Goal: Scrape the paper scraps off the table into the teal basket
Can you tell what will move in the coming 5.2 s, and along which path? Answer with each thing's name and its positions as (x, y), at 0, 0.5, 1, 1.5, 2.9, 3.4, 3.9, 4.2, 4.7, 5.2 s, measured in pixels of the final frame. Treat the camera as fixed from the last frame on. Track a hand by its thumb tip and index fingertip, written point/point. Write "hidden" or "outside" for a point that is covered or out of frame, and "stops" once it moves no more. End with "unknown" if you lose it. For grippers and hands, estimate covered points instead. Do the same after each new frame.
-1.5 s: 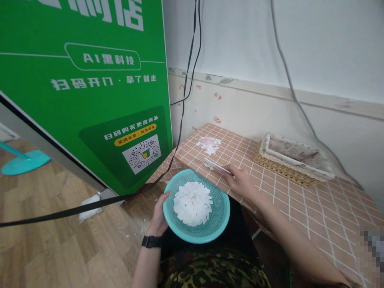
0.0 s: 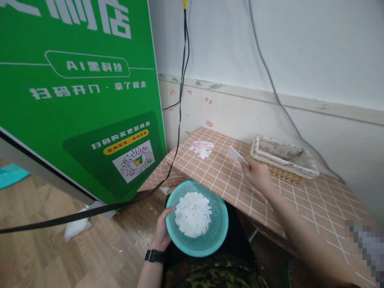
white scraper card: (238, 157) (216, 137) (220, 150) (223, 151) (221, 160) (231, 160) (232, 160) (234, 160) (227, 161) (222, 159)
right hand: (244, 164)/(241, 157) (221, 138)/(219, 136) (227, 151)/(225, 148) (229, 153)/(227, 148) (228, 157)/(226, 153) (237, 156)/(234, 149) (237, 155)/(234, 149) (238, 156)/(236, 150) (232, 156)/(229, 150) (229, 157)/(226, 149)

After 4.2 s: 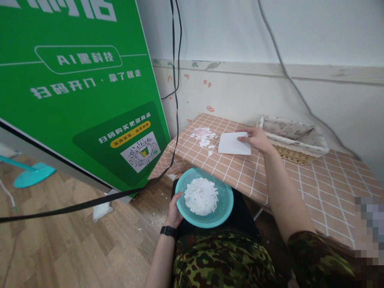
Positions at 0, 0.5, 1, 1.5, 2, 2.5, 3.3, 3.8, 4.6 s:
white scraper card: (235, 143) (227, 144) (222, 143) (222, 144) (226, 146) (225, 148) (224, 146) (224, 145) (233, 144)
right hand: (239, 139)/(237, 133) (232, 140)/(229, 134) (229, 140)/(226, 133) (227, 140)/(225, 133) (230, 142)/(228, 136) (229, 144)/(227, 137) (229, 142)/(227, 136) (231, 141)/(228, 135) (240, 139)/(239, 133)

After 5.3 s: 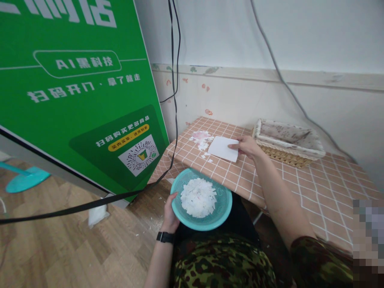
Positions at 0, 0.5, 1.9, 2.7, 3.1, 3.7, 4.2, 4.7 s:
teal plastic basket: (201, 199) (199, 198) (197, 197) (193, 198) (196, 204) (191, 202) stops
white scraper card: (224, 148) (218, 149) (226, 150) (219, 140) (214, 145) (209, 148) (219, 142) (219, 146)
left hand: (178, 194)/(182, 191) (175, 191)/(180, 187) (176, 186)/(179, 185) (171, 185)/(177, 184) (170, 200)/(178, 194) (164, 195)/(171, 193) (164, 194)/(172, 192) (164, 192)/(172, 190)
right hand: (229, 147)/(231, 144) (223, 150)/(228, 146) (233, 147)/(233, 148) (224, 143)/(225, 138) (220, 143)/(225, 148) (217, 147)/(217, 152) (224, 142)/(225, 146) (223, 145)/(224, 146)

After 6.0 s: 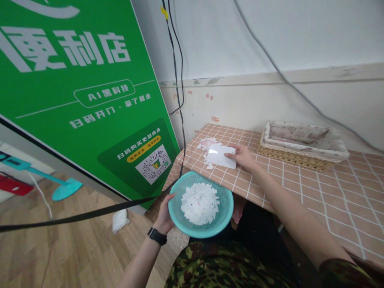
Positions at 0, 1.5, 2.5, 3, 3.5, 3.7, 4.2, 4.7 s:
white scraper card: (221, 156) (213, 151) (211, 161) (231, 141) (230, 144) (231, 144) (226, 147) (219, 149)
right hand: (226, 154)/(226, 148) (221, 153)/(217, 148) (216, 159)/(214, 153) (238, 142)/(238, 137) (235, 145)/(236, 140) (236, 144)/(236, 140) (232, 148)/(232, 145) (227, 150)/(225, 148)

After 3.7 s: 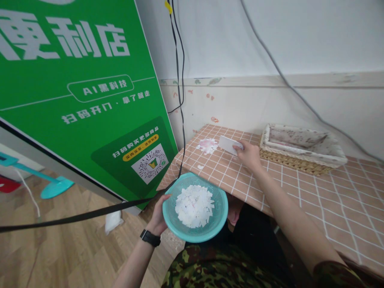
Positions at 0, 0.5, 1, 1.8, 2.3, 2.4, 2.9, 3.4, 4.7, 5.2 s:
white scraper card: (230, 146) (226, 148) (218, 151) (223, 153) (227, 151) (225, 151) (217, 153) (225, 150) (222, 159) (213, 158)
right hand: (236, 146)/(236, 142) (232, 150)/(231, 147) (227, 152)/(225, 150) (230, 152)/(229, 150) (233, 149)/(233, 147) (231, 150)/(230, 148) (226, 152)/(224, 151) (232, 150)/(231, 147) (227, 158)/(234, 159) (219, 158)/(217, 156)

